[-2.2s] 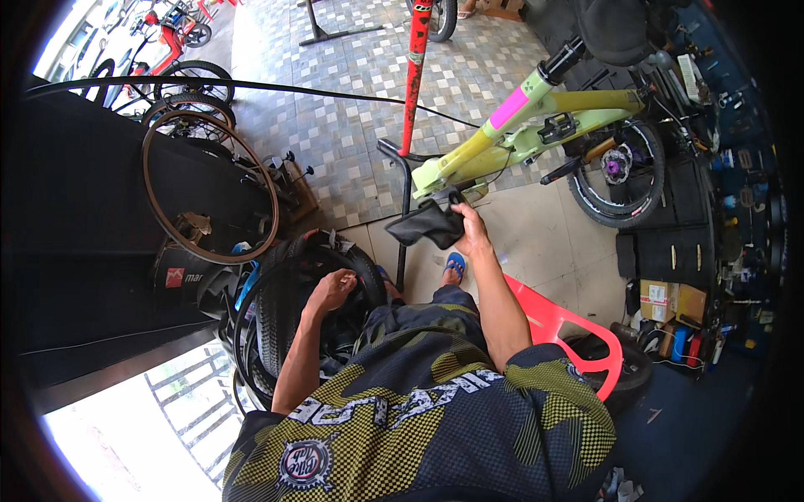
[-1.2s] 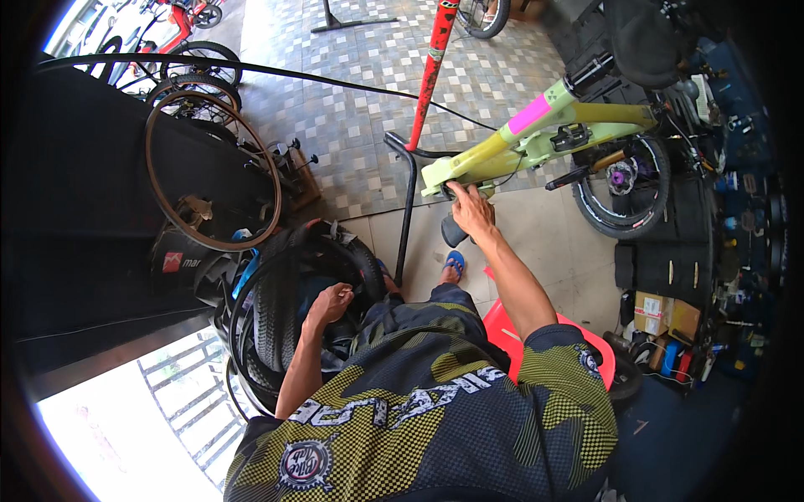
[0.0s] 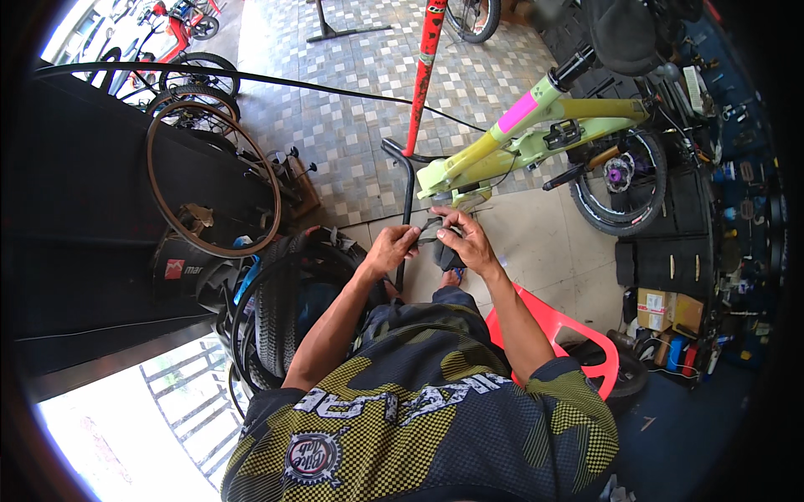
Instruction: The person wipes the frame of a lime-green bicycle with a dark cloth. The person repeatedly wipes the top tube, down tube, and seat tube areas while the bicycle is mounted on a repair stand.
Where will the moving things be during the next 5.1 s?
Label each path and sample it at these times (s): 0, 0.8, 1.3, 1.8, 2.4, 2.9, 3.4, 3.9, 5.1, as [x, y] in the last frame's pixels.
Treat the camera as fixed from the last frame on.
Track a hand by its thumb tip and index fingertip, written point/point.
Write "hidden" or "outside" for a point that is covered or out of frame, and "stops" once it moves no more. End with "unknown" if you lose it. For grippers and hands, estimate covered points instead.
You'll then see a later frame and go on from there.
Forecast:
dark olive-grey cloth: [441, 246] [450, 209] [436, 219] [427, 215] [436, 213] [480, 199] [444, 209] [453, 218] hidden
left hand: [419, 228]/[420, 242] [368, 260]/[373, 268] [351, 267]/[358, 274] [350, 270]/[356, 276] [345, 279]/[351, 283] [343, 287]/[347, 289] [347, 287]/[350, 287] stops
right hand: [440, 233]/[444, 225] [447, 189]/[457, 185] [451, 188]/[449, 189] [439, 187]/[441, 186] [451, 185]/[456, 186] [492, 181]/[497, 183] [452, 190]/[456, 189] [460, 198]/[462, 197] [418, 202]/[419, 198]

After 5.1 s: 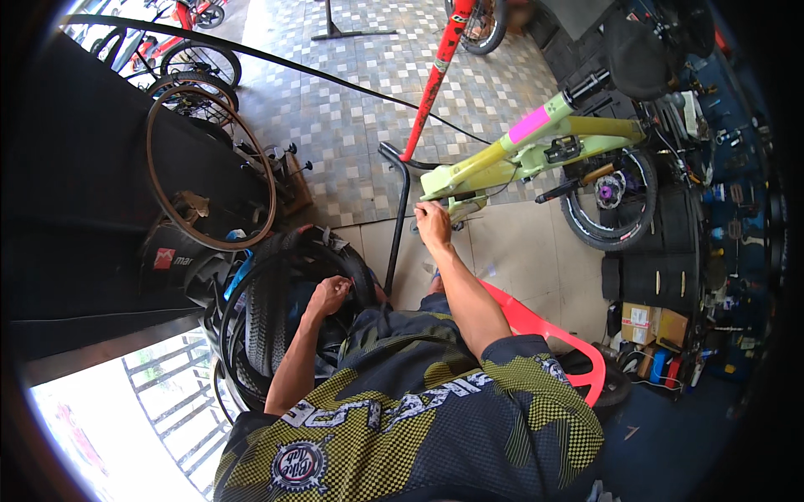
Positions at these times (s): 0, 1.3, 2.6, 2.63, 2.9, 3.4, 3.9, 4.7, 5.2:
dark olive-grey cloth: hidden [429, 218] [416, 232] [416, 231] [418, 230] [421, 226] [402, 182] [415, 145] [408, 151]
left hand: [346, 283]/[347, 283] [409, 200]/[410, 206] [426, 240]/[419, 239] [425, 239]/[418, 239] [424, 241]/[416, 243] [423, 231]/[415, 225] [402, 169]/[402, 170] [423, 123]/[425, 136] [393, 141]/[417, 148]
right hand: [417, 205]/[419, 202] [460, 209]/[460, 206] [452, 266]/[455, 260] [452, 267]/[455, 262] [462, 261]/[466, 256] [451, 273]/[454, 266] [446, 244]/[449, 239] [444, 138]/[451, 132] [476, 170]/[481, 165]

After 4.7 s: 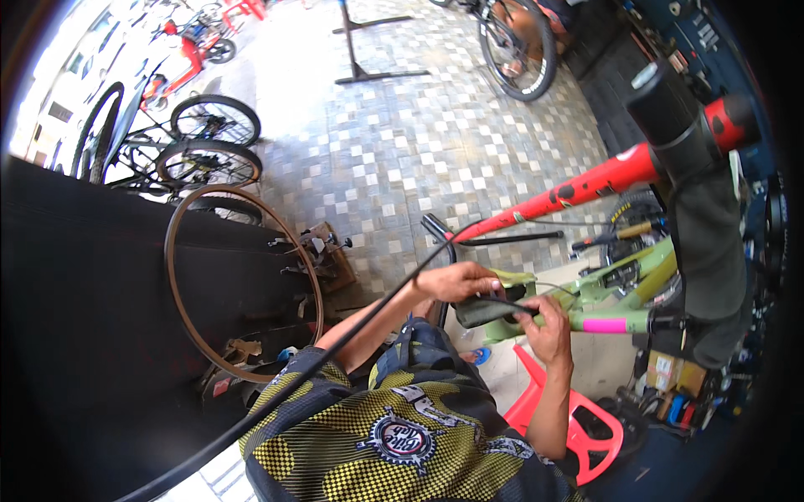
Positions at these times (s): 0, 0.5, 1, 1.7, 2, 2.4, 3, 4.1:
dark olive-grey cloth: [485, 307] [470, 287] [494, 324] [491, 300] [489, 301] [486, 324] [515, 319] [504, 302]
left hand: [497, 291]/[495, 295] [457, 286]/[478, 279] [497, 325]/[504, 325] [497, 290]/[495, 290] [492, 304]/[493, 305] [482, 334]/[486, 334] [514, 318]/[517, 320] [500, 316]/[505, 302]
right hand: [518, 313]/[526, 306] [543, 338]/[548, 328] [531, 377]/[536, 368] [527, 374]/[534, 367] [526, 378]/[533, 371] [522, 376]/[530, 369] [513, 377]/[522, 370] [513, 388]/[523, 381]

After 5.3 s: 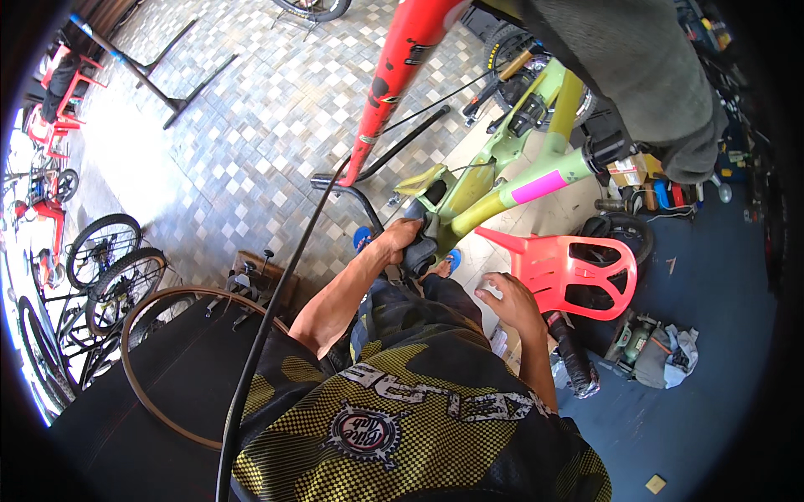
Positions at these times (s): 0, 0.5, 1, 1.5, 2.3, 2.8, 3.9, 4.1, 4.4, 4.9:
dark olive-grey cloth: [420, 242] [415, 216] [393, 225] [436, 258] [609, 187] [627, 139] hidden hidden hidden hidden
blue-grey cloth: hidden hidden hidden hidden hidden hidden [616, 13] [632, 3] [660, 13] [681, 110]
left hand: [425, 224]/[431, 227] [401, 240]/[412, 235] [395, 223]/[399, 216] [429, 256]/[429, 228] [604, 201]/[604, 185] [647, 69]/[646, 60] [603, 18]/[595, 17] [598, 15]/[591, 16] [600, 13]/[591, 12] [684, 115]/[671, 97]
right hand: [479, 294]/[488, 281] [480, 306]/[487, 292] [495, 279]/[500, 263] [549, 300]/[553, 288] [605, 208]/[608, 186] [627, 144]/[627, 142] [611, 28]/[611, 18] [623, 5]/[625, 5] outside [681, 101]/[678, 93]

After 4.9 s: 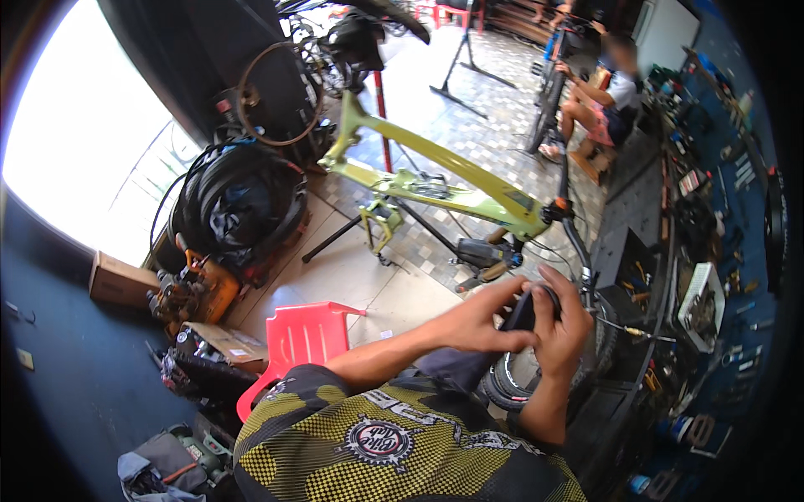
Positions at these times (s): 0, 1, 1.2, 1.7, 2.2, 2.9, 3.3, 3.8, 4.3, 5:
blue-grey cloth: [528, 314] [399, 211] [380, 190] [335, 177] [354, 191] [341, 173] [330, 188] [325, 179] [328, 195] [330, 185]
left hand: [531, 344]/[540, 298] [346, 210]/[339, 215] [319, 240]/[315, 246] [270, 235]/[268, 240] [268, 199]/[267, 203] [270, 201]/[269, 205] [266, 187]/[266, 189] [271, 172]/[272, 174] [272, 179]/[273, 181] [267, 181]/[268, 182]
right hand: [536, 289]/[541, 270] [384, 216]/[377, 206] [363, 199]/[362, 190] [339, 174]/[341, 167] [369, 185]/[377, 172] [339, 171]/[349, 160] [325, 191]/[335, 178] [327, 174]/[330, 174] [329, 195]/[337, 191] [339, 181]/[341, 182]

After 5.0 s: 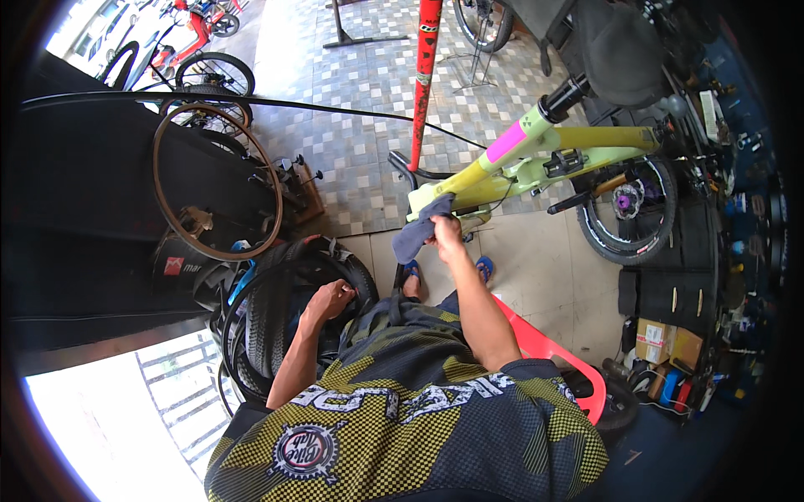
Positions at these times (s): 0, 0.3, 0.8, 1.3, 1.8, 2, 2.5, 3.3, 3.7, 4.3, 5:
blue-grey cloth: [422, 227] [446, 240] [430, 229] [426, 226] [438, 238] [443, 223] [434, 216] [425, 246] [418, 240] [459, 210] [424, 234]
left hand: [353, 292]/[347, 291] [356, 284]/[351, 282] [350, 288]/[346, 287] [355, 293]/[350, 291] [352, 294]/[348, 292] [351, 293]/[348, 290] [349, 297]/[345, 294] [390, 259]/[389, 255] [365, 277]/[362, 276] [362, 271]/[360, 270] [373, 270]/[370, 266]
right hand: [431, 216]/[426, 213] [459, 234]/[449, 225] [434, 223]/[427, 219] [424, 230]/[430, 208] [444, 238]/[437, 240] [431, 236]/[437, 231] [430, 229]/[435, 219] [437, 227]/[429, 228] [433, 209]/[424, 214] [451, 216]/[460, 213] [440, 229]/[436, 233]

